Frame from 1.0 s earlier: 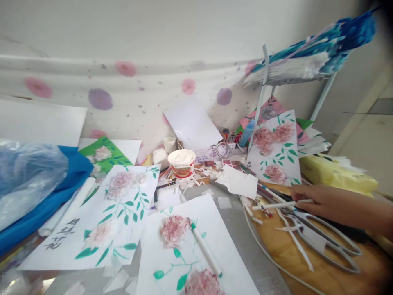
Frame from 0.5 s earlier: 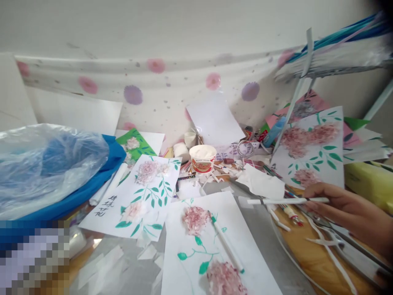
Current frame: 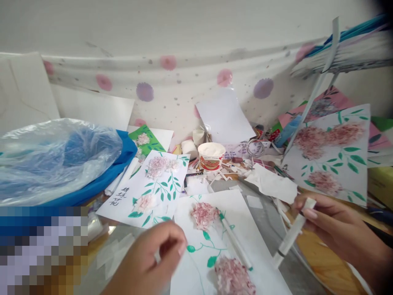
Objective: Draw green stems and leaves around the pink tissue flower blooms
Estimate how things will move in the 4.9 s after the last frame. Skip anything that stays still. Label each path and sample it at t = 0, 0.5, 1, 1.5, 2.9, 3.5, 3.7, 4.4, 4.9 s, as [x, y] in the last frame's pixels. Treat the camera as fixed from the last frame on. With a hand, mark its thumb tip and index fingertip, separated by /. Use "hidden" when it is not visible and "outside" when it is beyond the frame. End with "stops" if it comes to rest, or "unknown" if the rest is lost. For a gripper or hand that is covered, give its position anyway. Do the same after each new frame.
white marker with black bands: [294, 232] [263, 222] [253, 203] [243, 223] [171, 173] [175, 175] [171, 184] [173, 178] [165, 183]
white marker cap: [277, 261] [245, 250] [222, 216] hidden hidden hidden hidden hidden hidden
left hand: [178, 237]/[173, 253] [190, 232]/[180, 242] [219, 216]/[208, 229] [230, 241]/[226, 252] [158, 191]/[158, 181] unknown
right hand: [297, 204]/[294, 205] [271, 196]/[269, 202] [272, 191]/[266, 190] [226, 229]/[231, 233] [160, 181]/[169, 187] [162, 186]/[169, 191] [158, 194]/[161, 196] [158, 188]/[162, 192] [158, 186]/[163, 191]

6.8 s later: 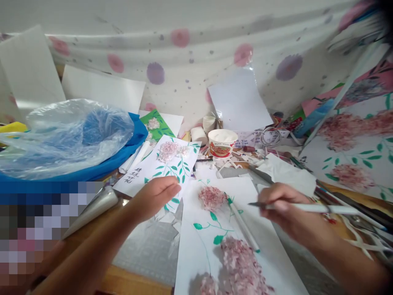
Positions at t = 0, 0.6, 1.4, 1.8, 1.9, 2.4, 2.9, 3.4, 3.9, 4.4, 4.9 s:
white marker with black bands: [305, 208] [242, 210] [228, 224] [229, 223] [229, 222] [231, 222] [232, 221] [234, 219] [233, 213] [234, 192] [234, 190]
white marker cap: hidden [190, 184] hidden hidden hidden hidden hidden hidden hidden [195, 194] [204, 201]
left hand: [182, 184]/[171, 197] [191, 184]/[194, 189] [197, 217]/[184, 203] [196, 216]/[184, 203] [196, 216]/[185, 203] [196, 216]/[185, 203] [197, 216]/[185, 203] [196, 216]/[185, 202] [196, 216]/[185, 203] [205, 199]/[194, 200] [209, 204]/[204, 209]
right hand: [278, 202]/[275, 204] [219, 221]/[218, 217] [207, 225]/[204, 230] [207, 227]/[207, 232] [207, 227]/[207, 232] [209, 228]/[211, 232] [212, 227]/[214, 230] [214, 225]/[217, 228] [212, 222]/[215, 224] [225, 197]/[224, 194] [223, 198]/[222, 197]

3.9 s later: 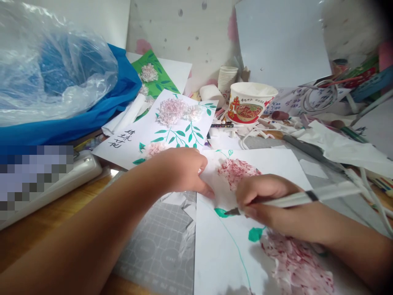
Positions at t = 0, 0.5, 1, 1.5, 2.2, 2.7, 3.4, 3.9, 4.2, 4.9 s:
white marker with black bands: [293, 200] [310, 165] [308, 161] [307, 176] [310, 184] [274, 147] [368, 190] [372, 174] [375, 165] [383, 202]
white marker cap: hidden [219, 166] [233, 177] [237, 181] [243, 187] hidden hidden hidden hidden hidden
white marker cap: hidden hidden hidden hidden hidden [251, 177] [262, 184] [241, 176] [232, 172] [217, 166]
left hand: [214, 196]/[195, 177] [239, 174]/[218, 175] [244, 183]/[230, 189] [250, 196]/[221, 198] [247, 192]/[237, 200] [259, 175]/[248, 194] [268, 184]/[234, 197] [206, 132]/[188, 151] [223, 169]/[200, 168] [225, 172]/[216, 178]
right hand: [246, 210]/[255, 215] [287, 174]/[279, 169] [278, 175]/[274, 173] [274, 179]/[256, 189] [273, 177]/[273, 190] [279, 168]/[303, 131] [340, 172]/[303, 207] outside [372, 144]/[338, 166] [301, 208]/[299, 205]

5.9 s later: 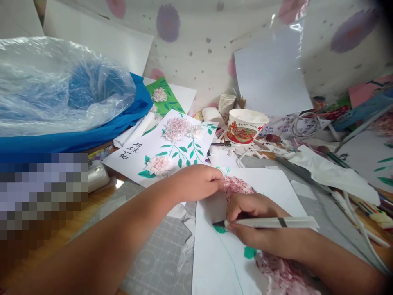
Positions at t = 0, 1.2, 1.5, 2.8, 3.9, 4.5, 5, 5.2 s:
white marker with black bands: [266, 223] [275, 220] [277, 216] [272, 225] [276, 221] [276, 222] [275, 217] [275, 218]
right hand: [231, 229]/[237, 231] [242, 227]/[250, 231] [240, 224]/[248, 227] [234, 230]/[245, 235] [239, 226]/[251, 232] [240, 228]/[252, 233] [238, 223]/[248, 228] [239, 225]/[250, 230]

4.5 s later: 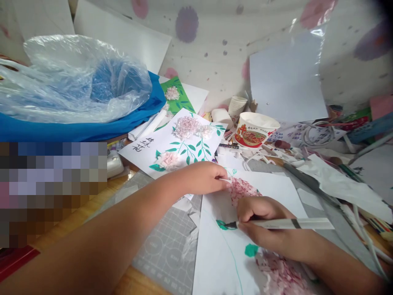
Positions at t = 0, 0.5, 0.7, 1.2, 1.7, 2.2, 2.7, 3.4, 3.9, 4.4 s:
white marker with black bands: [279, 224] [278, 219] [278, 220] [278, 221] [278, 221] [278, 223] [279, 221] [278, 224] [278, 221] [285, 208]
right hand: [242, 226]/[254, 232] [241, 221]/[250, 227] [242, 223]/[252, 229] [242, 224]/[252, 230] [241, 226]/[250, 230] [240, 226]/[250, 232] [243, 225]/[251, 231] [240, 226]/[248, 230] [242, 226]/[250, 230] [246, 213]/[254, 217]

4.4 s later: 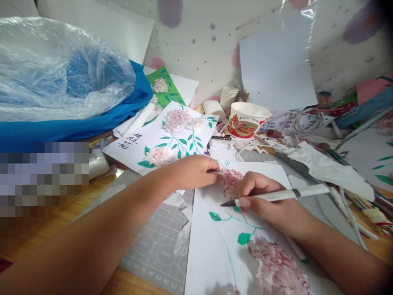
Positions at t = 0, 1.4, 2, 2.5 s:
white marker with black bands: [275, 196] [293, 204] [291, 210] [288, 211]
white marker cap: [218, 173] [239, 187] [235, 191] [234, 185]
left hand: [219, 178]/[214, 182] [240, 186]/[222, 195] [236, 194]/[225, 203] [235, 187]/[222, 197]
right hand: [237, 204]/[245, 207] [259, 221]/[257, 218] [249, 206]/[250, 209] [247, 207]/[246, 208]

